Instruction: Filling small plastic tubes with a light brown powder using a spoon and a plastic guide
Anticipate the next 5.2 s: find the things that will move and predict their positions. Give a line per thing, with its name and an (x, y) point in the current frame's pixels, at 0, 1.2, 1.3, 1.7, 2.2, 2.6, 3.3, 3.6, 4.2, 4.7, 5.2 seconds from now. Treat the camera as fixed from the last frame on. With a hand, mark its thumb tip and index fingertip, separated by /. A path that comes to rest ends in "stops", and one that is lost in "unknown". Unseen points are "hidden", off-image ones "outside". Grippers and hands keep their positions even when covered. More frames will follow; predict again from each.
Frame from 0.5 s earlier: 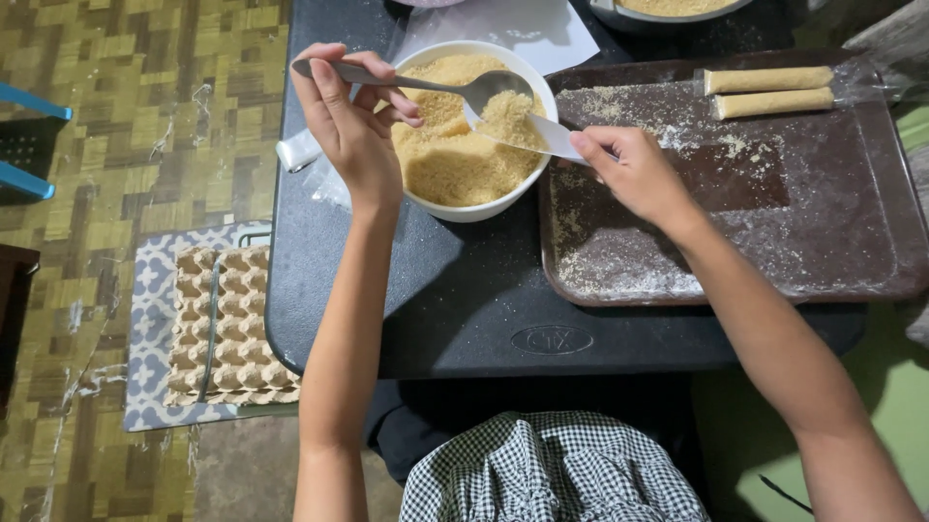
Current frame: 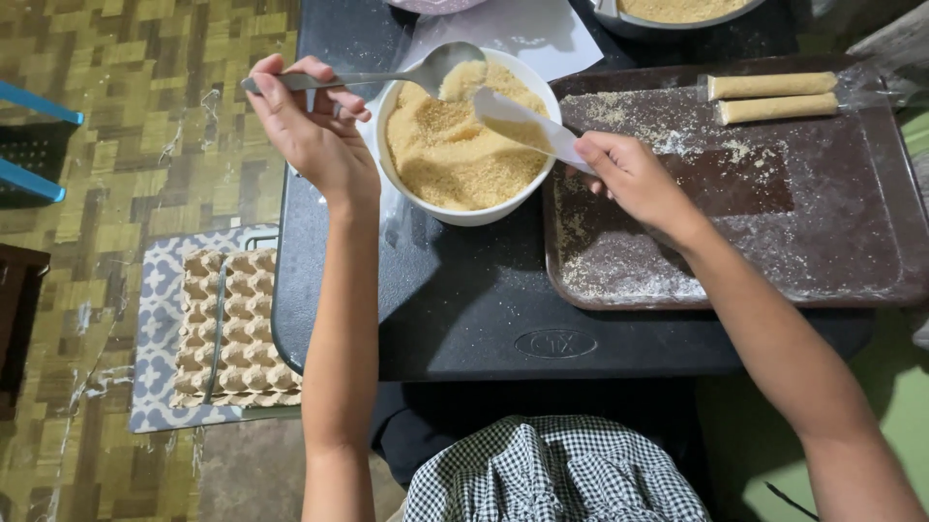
metal spoon: (380, 77) (381, 90) (382, 91) (383, 91) (383, 93) (380, 93) (387, 92) (387, 92) (400, 97) (468, 107) (407, 78)
white plastic guide: (531, 128) (557, 83) (557, 83) (570, 77) (581, 75) (668, 54) hidden hidden (523, 148) (524, 139) (526, 128)
clear plastic tube, partly filled: hidden hidden hidden (623, 184) (613, 180) (638, 163) (745, 170) (705, 151) (632, 198) stops
left hand: (264, 82)/(288, 69) (280, 80)/(303, 74) (281, 81)/(304, 75) (283, 80)/(305, 74) (284, 81)/(306, 75) (279, 80)/(302, 74) (283, 79)/(308, 72) (285, 80)/(309, 69) (278, 84)/(306, 67) (361, 96)/(392, 87) (285, 97)/(310, 84)
right hand: (578, 147)/(565, 167) (601, 123)/(575, 141) (604, 121)/(575, 144) (611, 119)/(574, 140) (604, 131)/(571, 130) (636, 106)/(629, 129) (845, 7)/(767, 55) (741, 37)/(740, 24) (576, 159)/(575, 190) (574, 156)/(573, 192) (579, 151)/(569, 180)

